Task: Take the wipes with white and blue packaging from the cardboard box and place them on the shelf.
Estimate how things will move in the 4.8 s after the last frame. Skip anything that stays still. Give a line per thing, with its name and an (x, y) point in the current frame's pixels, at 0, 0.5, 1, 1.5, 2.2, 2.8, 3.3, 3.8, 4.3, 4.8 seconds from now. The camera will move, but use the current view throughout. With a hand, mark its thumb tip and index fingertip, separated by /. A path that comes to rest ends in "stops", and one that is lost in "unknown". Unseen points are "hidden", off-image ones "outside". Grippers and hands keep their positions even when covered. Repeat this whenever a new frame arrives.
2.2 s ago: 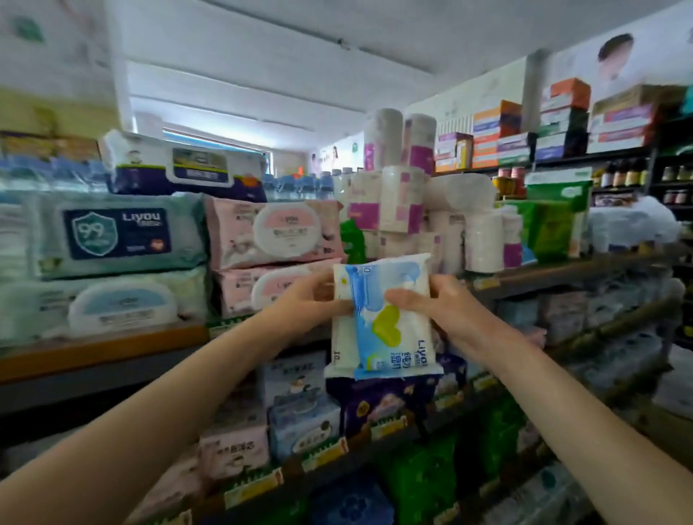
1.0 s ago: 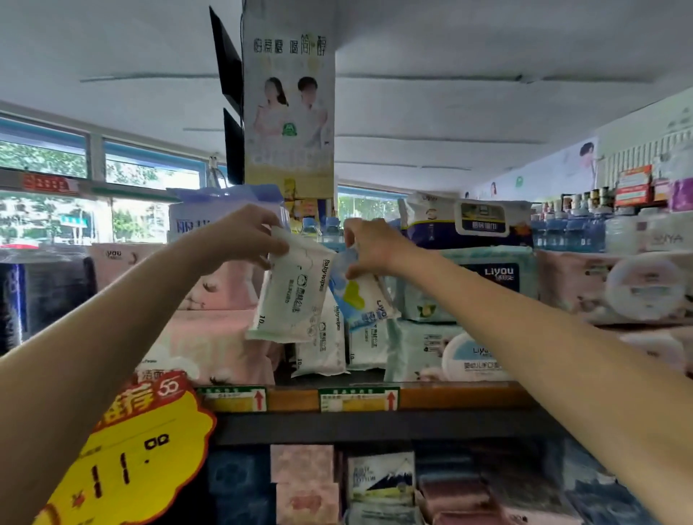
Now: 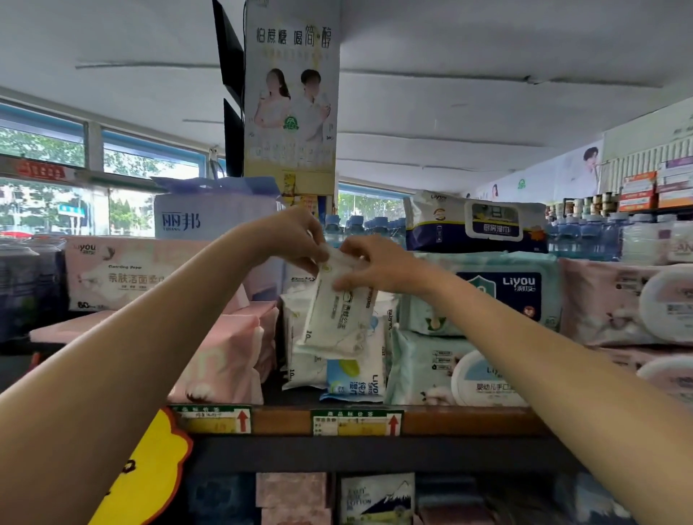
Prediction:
small white baby wipes pack: (339, 306) (352, 354) (355, 354) (335, 340) (295, 351) (294, 350) (295, 350) (294, 353) (295, 350) (299, 348)
left hand: (324, 257)/(324, 254) (303, 325)/(304, 299) (307, 338)/(303, 305) (290, 317)/(300, 291) (299, 293)/(297, 293) (274, 354)/(301, 290) (292, 359)/(322, 288) (293, 359)/(322, 286) (303, 361)/(326, 287) (273, 337)/(283, 298)
right hand: (329, 282)/(332, 260) (337, 348)/(339, 322) (350, 356)/(343, 320) (328, 341)/(317, 318) (299, 367)/(288, 285) (295, 363)/(313, 280) (314, 336)/(327, 287) (353, 334)/(340, 301) (349, 300)/(349, 292) (311, 367)/(324, 324)

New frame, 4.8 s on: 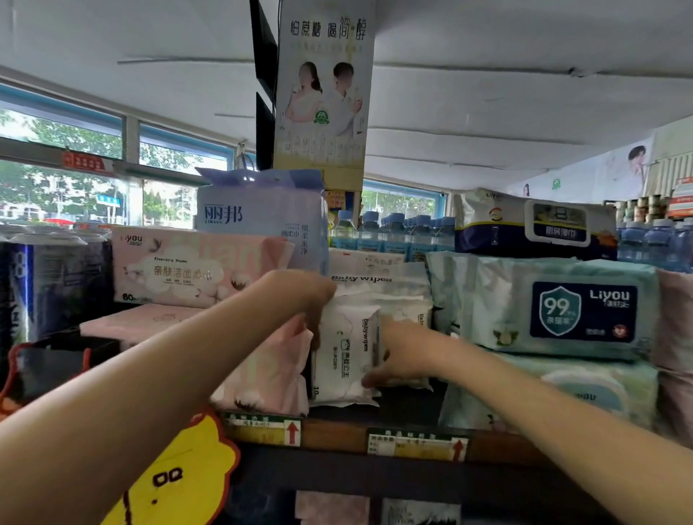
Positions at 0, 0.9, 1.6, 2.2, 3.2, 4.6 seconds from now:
small white baby wipes pack: (345, 355) (340, 356) (398, 347) (403, 355) stops
left hand: (318, 342)/(327, 300) (326, 301)/(339, 293) (334, 323)/(349, 303) (327, 346)/(362, 288) (330, 300)/(356, 295) (360, 347)/(368, 267)
right hand: (361, 378)/(371, 330) (345, 330)/(346, 303) (400, 336)/(399, 313) (409, 374)/(378, 294) (411, 318)/(384, 299) (403, 346)/(391, 281)

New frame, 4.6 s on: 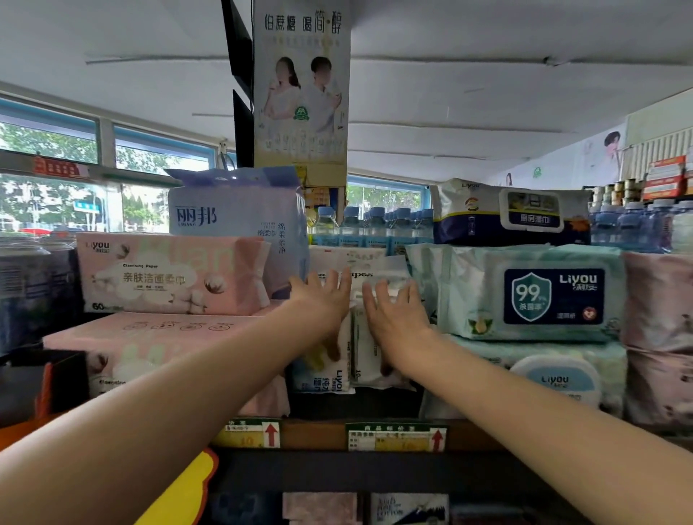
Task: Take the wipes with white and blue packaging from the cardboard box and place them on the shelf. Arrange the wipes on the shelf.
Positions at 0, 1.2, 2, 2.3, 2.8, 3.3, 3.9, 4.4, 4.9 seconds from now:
blue and white wipes pack with green heart: (323, 355) (315, 340) stops
small white baby wipes pack: (379, 346) (402, 343) (402, 343) (402, 343) (402, 343) (402, 343) hidden hidden hidden
left hand: (341, 342)/(346, 261) (501, 352)/(447, 274) (613, 330)/(631, 240) (645, 329)/(649, 239) outside outside outside outside outside
right hand: (384, 338)/(369, 274) (533, 330)/(498, 260) outside/(688, 240) (687, 337)/(671, 245) outside outside outside outside outside/(692, 329)

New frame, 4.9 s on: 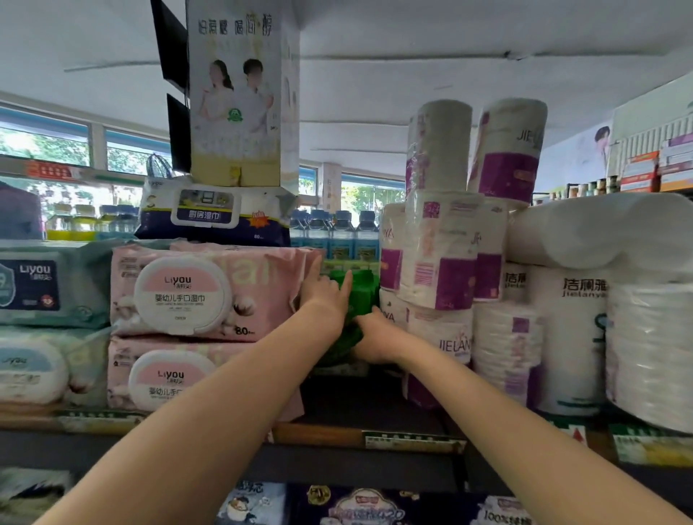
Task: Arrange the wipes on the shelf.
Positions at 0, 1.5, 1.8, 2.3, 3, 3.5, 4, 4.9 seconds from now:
green tissue pack: (351, 308) (348, 314) (349, 315) (350, 308) (348, 326) (348, 326) hidden hidden
navy and white kitchen wipes pack: (215, 212) (215, 212) (215, 212) (215, 212) (215, 212) (221, 220) (234, 219) (204, 213)
left hand: (335, 302)/(351, 263) (332, 344)/(345, 313) (334, 316)/(342, 283) (339, 319)/(352, 293) (302, 215)/(328, 205) (127, 196)/(170, 184) (117, 203)/(155, 163) (123, 219)/(144, 179)
right hand: (337, 352)/(346, 322) (369, 359)/(359, 334) (376, 346)/(364, 321) (370, 348)/(355, 322) (377, 253)/(349, 250) (259, 202)/(238, 178) (251, 209)/(258, 177) (228, 205)/(235, 192)

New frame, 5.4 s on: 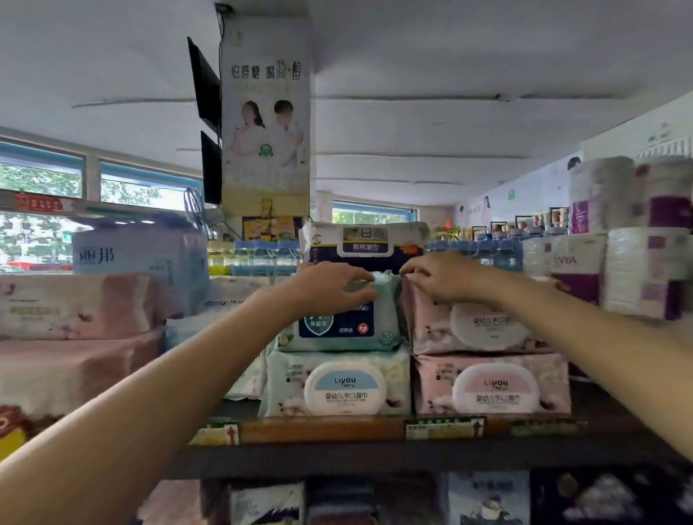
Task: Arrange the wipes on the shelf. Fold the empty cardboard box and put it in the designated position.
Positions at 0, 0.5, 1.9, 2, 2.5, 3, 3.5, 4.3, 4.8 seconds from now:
left hand: (377, 292)/(374, 277) (387, 285)/(388, 263) (437, 380)/(450, 343) (487, 453)/(495, 396) unknown
right hand: (407, 273)/(402, 279) (408, 288)/(405, 271) (513, 325)/(491, 322) (523, 416)/(506, 406) unknown

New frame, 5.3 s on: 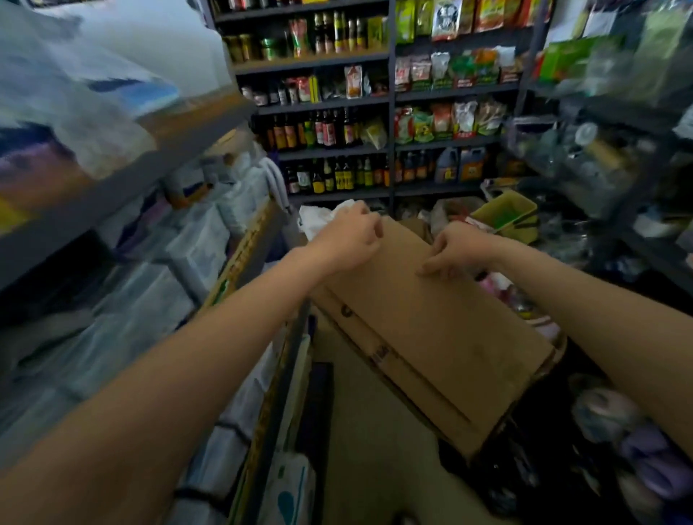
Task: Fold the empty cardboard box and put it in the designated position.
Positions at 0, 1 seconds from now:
brown cardboard box: (431, 330) (395, 170)
left hand: (376, 236)/(379, 232) (380, 164)/(389, 164)
right hand: (415, 268)/(426, 270) (394, 172)/(401, 172)

